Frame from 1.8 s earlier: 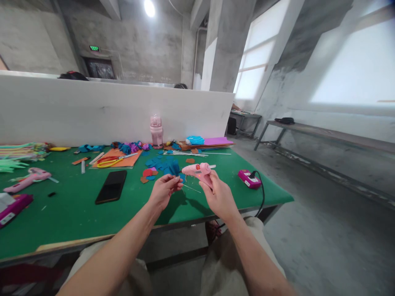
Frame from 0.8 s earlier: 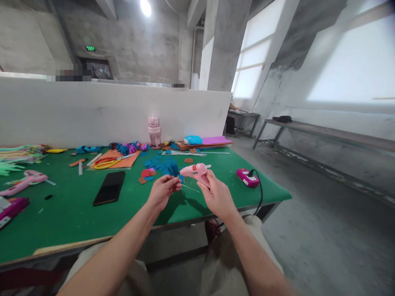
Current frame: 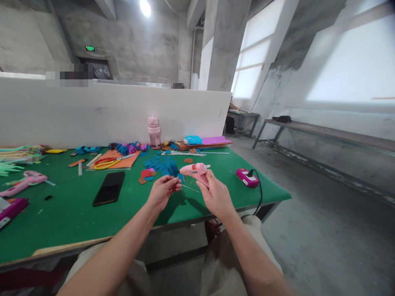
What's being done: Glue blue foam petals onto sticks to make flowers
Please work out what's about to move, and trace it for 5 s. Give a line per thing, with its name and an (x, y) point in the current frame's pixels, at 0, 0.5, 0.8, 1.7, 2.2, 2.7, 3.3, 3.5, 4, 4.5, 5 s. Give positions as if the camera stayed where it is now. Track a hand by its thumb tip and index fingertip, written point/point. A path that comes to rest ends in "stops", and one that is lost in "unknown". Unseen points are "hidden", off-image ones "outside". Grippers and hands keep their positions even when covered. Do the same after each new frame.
pink hot glue gun: (197, 171) (199, 169) (205, 167) (213, 176) stops
blue foam flower on a stick: (170, 170) (171, 170) (170, 169) (169, 166) (169, 167) (169, 168) (168, 168) (167, 167) (170, 167) (174, 168) (178, 166)
right hand: (200, 182)/(199, 172) (202, 180)/(201, 171) (206, 175)/(205, 172) (211, 177)/(215, 175) (178, 177)/(175, 169) (175, 179)/(173, 170) (173, 181)/(173, 170) (187, 170)/(186, 168) (181, 172)/(179, 174) (177, 177)/(177, 175) (180, 174)/(179, 175)

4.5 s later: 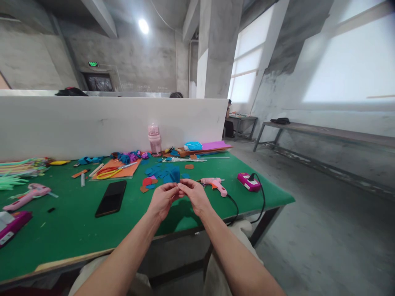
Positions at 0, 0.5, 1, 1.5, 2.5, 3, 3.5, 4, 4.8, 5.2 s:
blue foam flower on a stick: (175, 176) (179, 173) (172, 177) (171, 179) (171, 178) (173, 177) (174, 175) (177, 177) (176, 179) (180, 185)
left hand: (182, 187)/(180, 187) (176, 185)/(176, 183) (173, 185)/(173, 187) (174, 186)/(172, 188) (172, 183)/(173, 188) (178, 188)/(179, 184) (178, 186)/(176, 189) (178, 188)/(179, 191) (177, 186)/(176, 188) (177, 189)/(180, 188)
right hand: (178, 185)/(178, 182) (181, 181)/(181, 183) (179, 186)/(179, 188) (179, 186)/(179, 190) (176, 188)/(178, 189) (176, 188)/(176, 187) (174, 187)/(175, 180) (177, 185)/(177, 183) (188, 180)/(188, 179) (193, 179)/(193, 180)

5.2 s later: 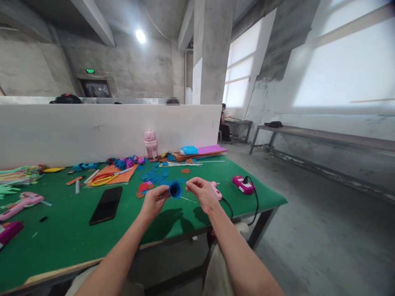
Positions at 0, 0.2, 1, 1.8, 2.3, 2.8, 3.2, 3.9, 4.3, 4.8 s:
blue foam flower on a stick: (175, 190) (177, 191) (179, 184) (181, 181) (180, 180) (179, 182) (181, 182) (179, 186) (173, 186) (174, 185)
left hand: (172, 193)/(175, 192) (173, 194)/(176, 196) (178, 196)/(178, 201) (177, 193)/(176, 195) (179, 195)/(178, 196) (177, 193)/(175, 194) (178, 194)/(178, 196) (179, 195)/(179, 193) (171, 189)/(172, 188) (168, 188)/(169, 185)
right hand: (187, 183)/(187, 184) (188, 182)/(186, 184) (176, 193)/(176, 185) (179, 188)/(177, 186) (175, 191)/(174, 192) (176, 196)/(176, 186) (179, 194)/(180, 180) (179, 194)/(175, 178) (184, 185)/(182, 176) (184, 182)/(179, 185)

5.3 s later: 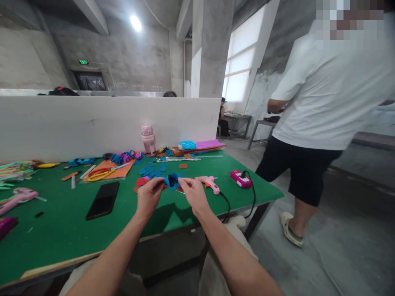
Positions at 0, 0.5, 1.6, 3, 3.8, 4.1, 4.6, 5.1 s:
left hand: (165, 184)/(166, 181) (167, 185)/(168, 182) (164, 183)/(166, 181) (164, 184)/(164, 184) (166, 185)/(166, 185) (168, 185)/(166, 186) (168, 186)/(168, 186) (173, 188)/(171, 189)
right hand: (179, 179)/(175, 185) (179, 178)/(176, 184) (173, 183)/(176, 181) (176, 184)/(175, 185) (173, 187)/(174, 187) (169, 186)/(169, 185) (178, 178)/(178, 184) (180, 178)/(181, 183)

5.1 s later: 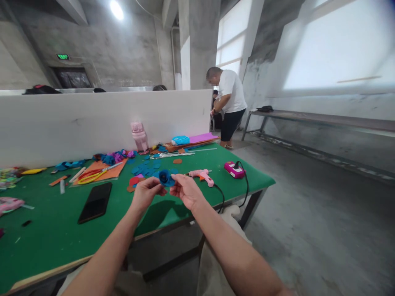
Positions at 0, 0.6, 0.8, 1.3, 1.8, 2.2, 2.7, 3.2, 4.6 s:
blue foam flower on a stick: (165, 178) (161, 176) (162, 177) (163, 179) (163, 179) (163, 179) (163, 179) (156, 175) (162, 182)
left hand: (165, 185)/(163, 186) (164, 185)/(159, 189) (165, 186)/(160, 190) (164, 188)/(161, 193) (164, 188)/(161, 193) (164, 189)/(161, 193) (166, 189)/(163, 192) (156, 180)/(156, 179) (168, 188)/(168, 189)
right hand: (172, 174)/(173, 179) (171, 181)/(169, 179) (169, 182)/(169, 181) (171, 184)/(169, 184) (171, 185)/(170, 185) (170, 185)/(170, 185) (169, 185)/(168, 186) (177, 169)/(170, 178) (168, 177)/(170, 181)

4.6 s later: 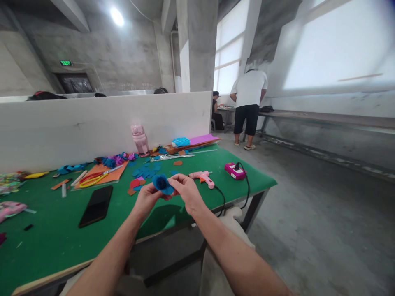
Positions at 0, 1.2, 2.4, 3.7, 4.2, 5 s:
blue foam flower on a stick: (162, 184) (164, 179) (164, 182) (150, 179) (150, 179) (147, 184)
left hand: (168, 191)/(168, 191) (167, 190)/(163, 194) (167, 196)/(162, 198) (154, 193)/(152, 197) (155, 192)/(154, 196) (155, 198)/(159, 203)

